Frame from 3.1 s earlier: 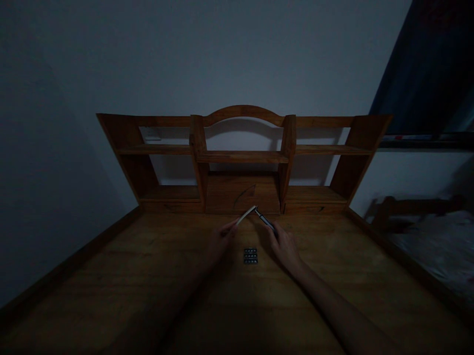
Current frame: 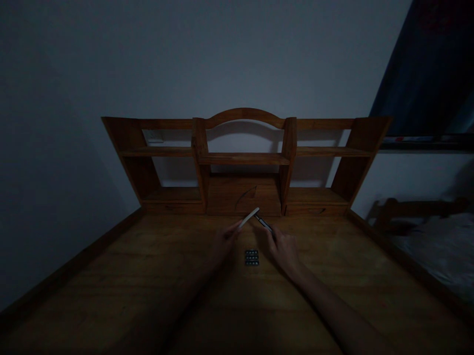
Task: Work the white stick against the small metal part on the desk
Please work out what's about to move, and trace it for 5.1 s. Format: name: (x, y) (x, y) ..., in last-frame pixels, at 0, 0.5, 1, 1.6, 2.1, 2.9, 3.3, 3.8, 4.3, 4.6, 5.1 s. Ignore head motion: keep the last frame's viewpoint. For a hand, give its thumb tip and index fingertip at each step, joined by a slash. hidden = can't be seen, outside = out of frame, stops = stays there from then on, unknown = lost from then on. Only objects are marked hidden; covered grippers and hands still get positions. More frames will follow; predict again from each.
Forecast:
white stick: (249, 217) (245, 213) (244, 214) (240, 206) (250, 214) stops
metal razor handle with dark grip: (266, 226) (266, 222) (267, 219) (272, 218) (270, 219) stops
left hand: (242, 228)/(244, 221) (239, 226)/(243, 219) (236, 225)/(242, 223) (233, 220)/(235, 211) (240, 226)/(243, 217) stops
right hand: (268, 231)/(268, 230) (270, 226)/(266, 228) (273, 226)/(269, 233) (278, 218)/(282, 236) (274, 219)/(278, 237) unknown

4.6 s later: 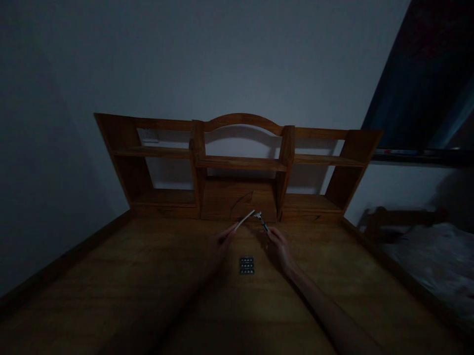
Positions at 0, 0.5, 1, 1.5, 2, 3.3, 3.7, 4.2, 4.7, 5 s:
white stick: (244, 219) (245, 218) (244, 218) (249, 220) (252, 222) (252, 220) (250, 218) (254, 222) (255, 222) (250, 217)

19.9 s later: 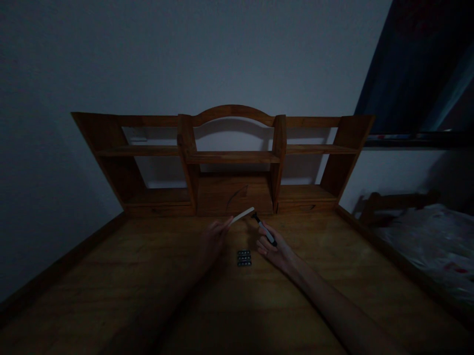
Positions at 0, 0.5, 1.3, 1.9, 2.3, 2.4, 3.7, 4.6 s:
right hand: (263, 223)/(265, 235) (260, 224)/(260, 235) (261, 223)/(259, 233) (261, 224)/(260, 235) (269, 224)/(274, 236) (269, 224)/(275, 236) (268, 226)/(275, 238) (254, 228)/(255, 240)

